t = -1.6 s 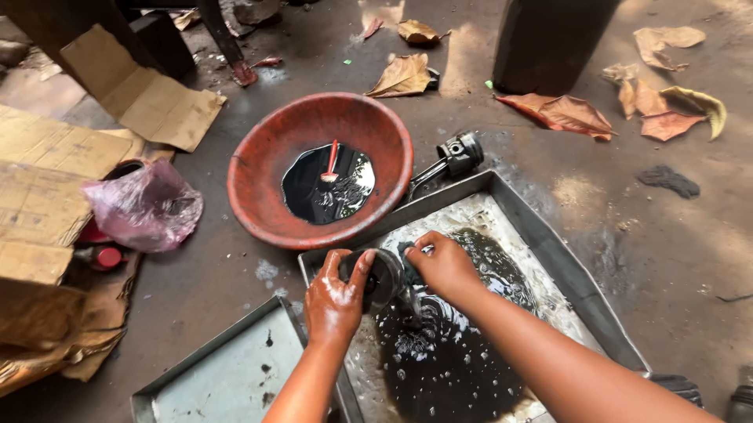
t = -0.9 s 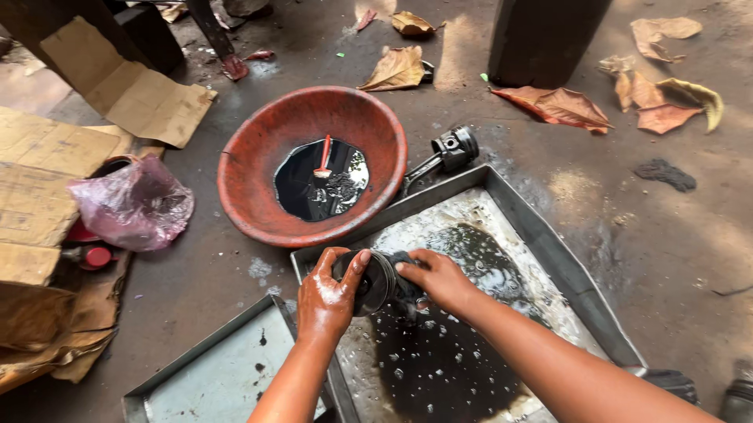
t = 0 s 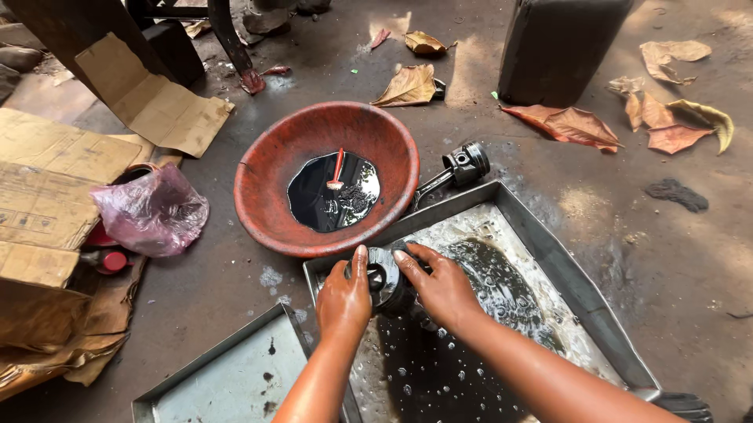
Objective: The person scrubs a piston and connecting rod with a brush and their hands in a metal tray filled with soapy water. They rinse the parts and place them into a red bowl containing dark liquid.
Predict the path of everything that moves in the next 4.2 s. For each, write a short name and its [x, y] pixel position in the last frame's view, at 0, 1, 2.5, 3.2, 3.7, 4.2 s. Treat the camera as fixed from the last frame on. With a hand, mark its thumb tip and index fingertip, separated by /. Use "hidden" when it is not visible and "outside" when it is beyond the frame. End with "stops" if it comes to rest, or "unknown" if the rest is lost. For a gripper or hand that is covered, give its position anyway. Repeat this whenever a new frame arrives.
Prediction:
metal piston with connecting rod: [386, 283] [401, 281] [399, 274] [409, 260] [394, 267] [411, 268]
dark scrubbing rag: [408, 254] [415, 255] [424, 247] [420, 240] [392, 257] [433, 241]
left hand: [362, 248]/[346, 263] [382, 239]/[376, 253] [416, 287]/[374, 255] [428, 279]/[379, 243] [428, 283]/[378, 245] [432, 280]/[379, 251]
right hand: [396, 257]/[411, 243] [410, 270]/[410, 245] [424, 260]/[421, 246] [402, 250]/[408, 239] [398, 270]/[404, 263] [416, 246]/[424, 239]

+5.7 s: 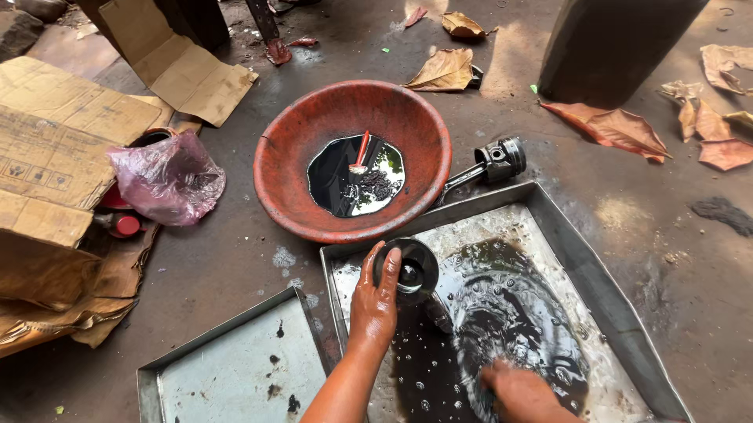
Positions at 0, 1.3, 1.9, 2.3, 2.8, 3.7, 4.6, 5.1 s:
metal piston with connecting rod: [414, 276] [432, 280] [477, 290] [455, 288] [460, 308] [436, 276] [425, 268] [428, 282]
dark scrubbing rag: [489, 378] [499, 319] [475, 247] [461, 280] [462, 284] [519, 310] [484, 366] [445, 251]
left hand: [394, 256]/[384, 245] [413, 261]/[390, 240] [489, 289]/[446, 245] [460, 294]/[433, 246] [439, 265]/[428, 272] [443, 269]/[404, 261] [419, 250]/[378, 225] [425, 254]/[378, 236]
right hand: [504, 393]/[483, 379] [501, 293]/[497, 308] [451, 208]/[449, 208] [423, 228]/[442, 265] [455, 231]/[460, 246] [503, 317]/[511, 293] [502, 370]/[481, 347] [451, 254]/[442, 242]

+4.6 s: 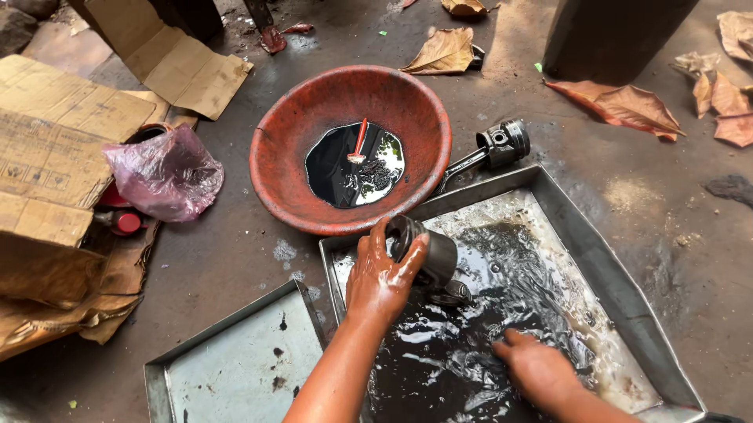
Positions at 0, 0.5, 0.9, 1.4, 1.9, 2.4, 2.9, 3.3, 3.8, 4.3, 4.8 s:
metal piston with connecting rod: [433, 261] [436, 274] [422, 277] [432, 280] [444, 285] [439, 281] [434, 280] [422, 269] [422, 275] [438, 266] [435, 276]
dark scrubbing rag: [494, 357] [453, 243] [440, 240] [447, 254] [475, 293] [497, 307] [500, 333] [515, 350] [520, 306] [426, 213] [418, 244]
left hand: [426, 242]/[383, 217] [432, 246]/[383, 228] [413, 250]/[370, 233] [422, 265]/[383, 238] [433, 274]/[397, 242] [437, 267]/[398, 238] [432, 264]/[391, 236] [411, 247]/[374, 230] [415, 247]/[372, 229] [440, 247]/[387, 219] [442, 275]/[395, 231]
right hand: [513, 361]/[491, 338] [459, 245]/[449, 233] [449, 249]/[454, 242] [432, 249]/[439, 245] [455, 270]/[451, 268] [498, 295]/[509, 287] [511, 333]/[507, 314] [518, 355]/[510, 341] [534, 251]/[515, 268] [407, 218]/[398, 212] [391, 213]/[397, 241]

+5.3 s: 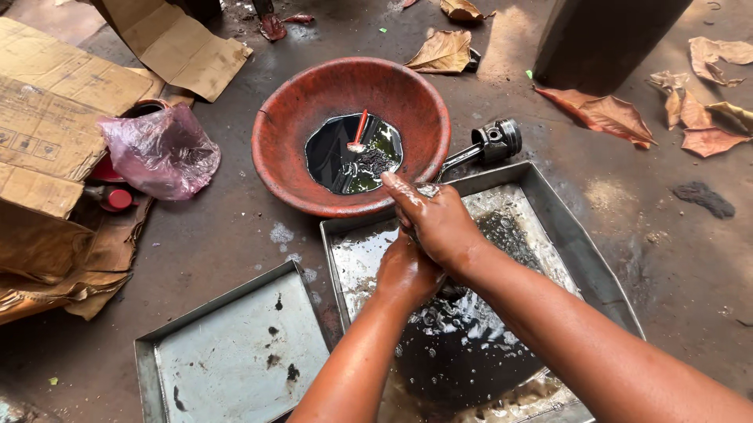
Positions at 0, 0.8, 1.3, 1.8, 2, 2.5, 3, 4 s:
metal piston with connecting rod: [442, 245] [450, 232] [456, 229] [455, 220] [459, 218] [443, 232] [440, 287] [441, 299]
dark scrubbing rag: [467, 247] [504, 280] [499, 302] [483, 305] [483, 340] [549, 241] [437, 248] [489, 359]
left hand: [451, 257]/[438, 221] [450, 234]/[412, 233] [456, 246]/[427, 233] [463, 239]/[433, 222] [455, 243]/[433, 218] [434, 247]/[412, 216] [419, 294]/[398, 283] [408, 326]/[389, 271]
right hand: [388, 178]/[412, 224] [496, 289]/[503, 267] [504, 299]/[504, 286] [492, 322]/[484, 291] [496, 344]/[480, 321] [568, 196]/[528, 220] [416, 252]/[426, 247] [484, 376]/[493, 337]

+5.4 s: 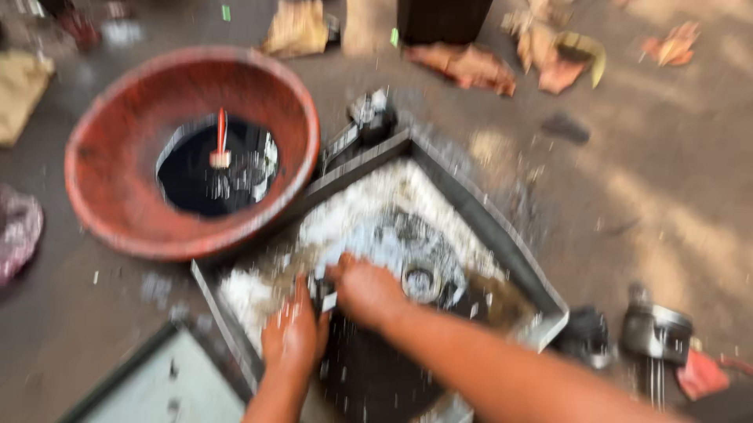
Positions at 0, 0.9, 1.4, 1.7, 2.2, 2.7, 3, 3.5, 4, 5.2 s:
metal piston with connecting rod: [347, 290] [341, 282] [336, 289] [335, 286] [337, 284] [335, 286] [339, 293] [340, 283] [335, 277] [349, 157]
dark scrubbing rag: hidden [345, 269] [347, 276] [329, 283] [375, 306] [372, 323] [350, 327] [334, 275] [365, 276] [406, 182]
left hand: [326, 313]/[295, 269] [333, 324]/[294, 273] [324, 344]/[294, 282] [321, 345]/[293, 282] [328, 346]/[288, 278] [326, 342]/[290, 277] [324, 334]/[292, 277] [325, 331]/[296, 271] [328, 326]/[291, 266] [305, 161]/[256, 156]
right hand: [342, 290]/[330, 276] [346, 278]/[345, 261] [340, 285]/[341, 272] [321, 292]/[325, 276] [389, 317]/[386, 301] [385, 359]/[378, 339] [344, 325]/[344, 321] [350, 289]/[345, 267] [371, 278]/[366, 263] [379, 194]/[398, 168]

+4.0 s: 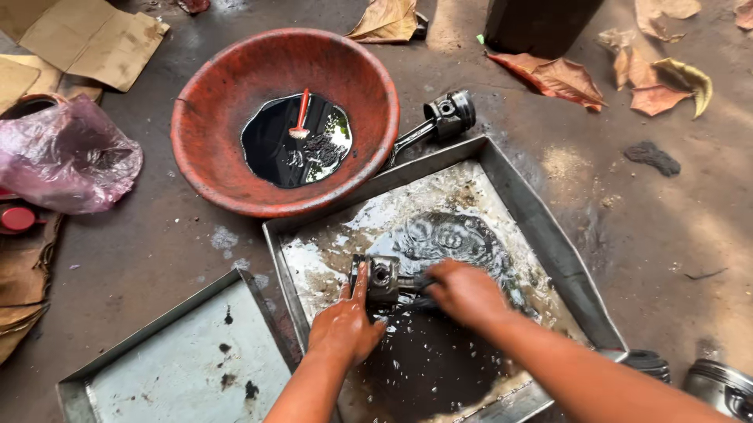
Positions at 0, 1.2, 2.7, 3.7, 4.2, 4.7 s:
metal piston with connecting rod: [398, 281] [447, 166] [329, 170] [345, 154] [324, 159] [335, 168]
dark scrubbing rag: [425, 286] [496, 200] [434, 281] [461, 278] [404, 240] [480, 158]
left hand: [384, 327]/[358, 261] [414, 163]/[357, 150] [302, 131]/[356, 154] [277, 104]/[373, 128] [231, 103]/[337, 127] [264, 112]/[346, 140]
right hand: [431, 289]/[428, 273] [467, 208]/[488, 184] [449, 264]/[454, 253] [507, 177]/[405, 240] [451, 298]/[459, 287] [516, 140]/[494, 149]

